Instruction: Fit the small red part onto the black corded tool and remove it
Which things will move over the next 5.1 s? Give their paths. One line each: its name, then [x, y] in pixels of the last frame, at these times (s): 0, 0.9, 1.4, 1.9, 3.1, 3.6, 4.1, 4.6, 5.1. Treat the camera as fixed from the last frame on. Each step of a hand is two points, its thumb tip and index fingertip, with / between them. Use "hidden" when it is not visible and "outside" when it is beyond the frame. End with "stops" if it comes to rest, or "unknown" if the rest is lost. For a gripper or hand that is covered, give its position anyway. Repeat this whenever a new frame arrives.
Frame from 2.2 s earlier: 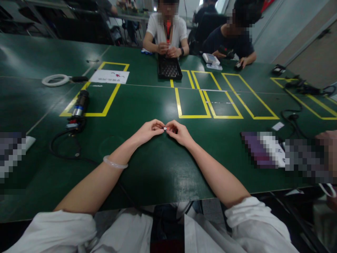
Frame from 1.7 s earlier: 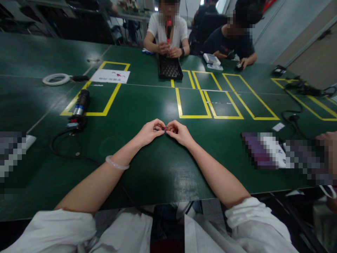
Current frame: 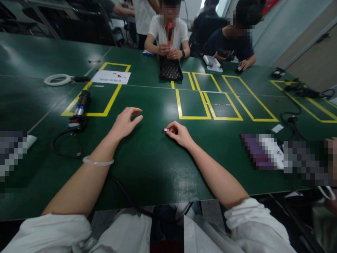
black corded electric screwdriver: [81, 111] [133, 113] [160, 114] [162, 116] [132, 114] [78, 112] [71, 113] stops
small red part: [166, 130] [165, 129] [170, 127] [167, 127] [132, 126] [80, 126] [70, 124] [147, 124] [167, 130]

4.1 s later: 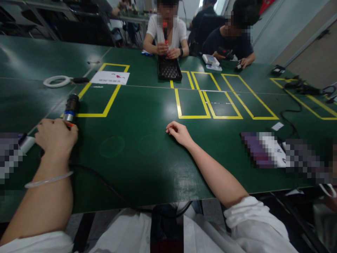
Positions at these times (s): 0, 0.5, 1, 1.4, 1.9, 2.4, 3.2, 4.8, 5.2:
black corded electric screwdriver: [69, 115] [69, 116] [69, 116] [69, 116] [69, 116] [69, 116] [69, 116] hidden [157, 115]
small red part: [69, 125] [146, 124] [166, 129] [165, 127] [166, 129] [165, 128] [165, 128] [165, 129] [168, 126]
left hand: [79, 124]/[69, 126] [148, 127]/[149, 125] [165, 131]/[166, 125] [164, 132]/[165, 125] [166, 131]/[165, 129] [165, 131]/[163, 128] [165, 130]/[163, 126] unknown

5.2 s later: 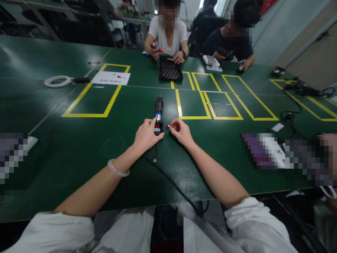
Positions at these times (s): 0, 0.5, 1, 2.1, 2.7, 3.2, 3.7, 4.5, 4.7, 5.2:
black corded electric screwdriver: [159, 116] [163, 117] [164, 117] [92, 112] [84, 112] stops
small red part: [169, 126] [167, 129] [167, 128] [91, 126] [85, 125] [142, 119] [166, 129] stops
left hand: [162, 134]/[156, 120] [167, 135]/[162, 121] [170, 133]/[162, 118] [95, 125]/[85, 116] [90, 126]/[81, 123] [143, 122]/[144, 119] [164, 126]/[167, 120] [168, 132]/[166, 129] stops

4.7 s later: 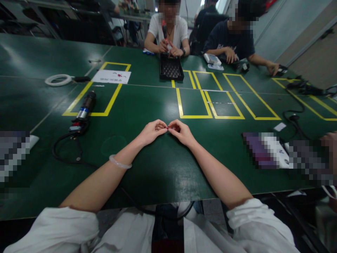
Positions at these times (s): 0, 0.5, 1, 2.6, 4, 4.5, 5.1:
black corded electric screwdriver: [84, 112] [84, 112] [84, 112] [107, 111] [167, 115] [148, 115] [77, 114]
small red part: [167, 129] [168, 129] [169, 128] [168, 129] [169, 127] [145, 127] [80, 126]
left hand: [168, 131]/[166, 128] [168, 132]/[166, 126] [168, 131]/[166, 127] [117, 126]/[106, 119] [171, 130]/[163, 117] [149, 128]/[141, 115] [86, 126]/[71, 124]
right hand: [168, 130]/[169, 128] [169, 131]/[169, 128] [169, 132]/[168, 128] [168, 131]/[169, 129] [175, 121]/[174, 125] [170, 128]/[169, 127] [169, 129]/[169, 129]

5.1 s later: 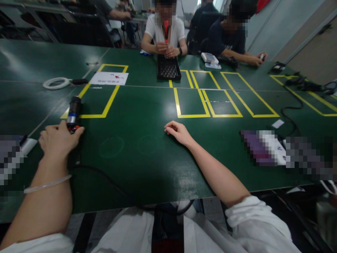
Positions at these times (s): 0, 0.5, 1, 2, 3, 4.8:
black corded electric screwdriver: [73, 117] [72, 117] [72, 118] [72, 118] [72, 118] [108, 112]
small red part: [77, 128] [69, 125] [157, 127] [165, 129] stops
left hand: [84, 128]/[69, 126] [78, 123]/[69, 126] [158, 128]/[158, 122] [165, 131]/[164, 128] [164, 131]/[162, 128] [120, 127]/[110, 120]

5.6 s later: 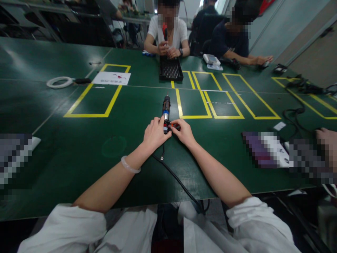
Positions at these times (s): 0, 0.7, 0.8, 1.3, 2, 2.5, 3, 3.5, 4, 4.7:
black corded electric screwdriver: [166, 115] [166, 115] [167, 115] [160, 115] [80, 115] [75, 115] [67, 115] stops
small red part: [171, 126] [170, 126] [170, 126] [159, 128] [83, 128] [81, 123] [80, 118] [167, 125] [167, 128] [167, 128]
left hand: [170, 131]/[165, 118] [171, 130]/[165, 117] [171, 129]/[164, 116] [162, 129]/[155, 115] [91, 126]/[75, 123] unknown

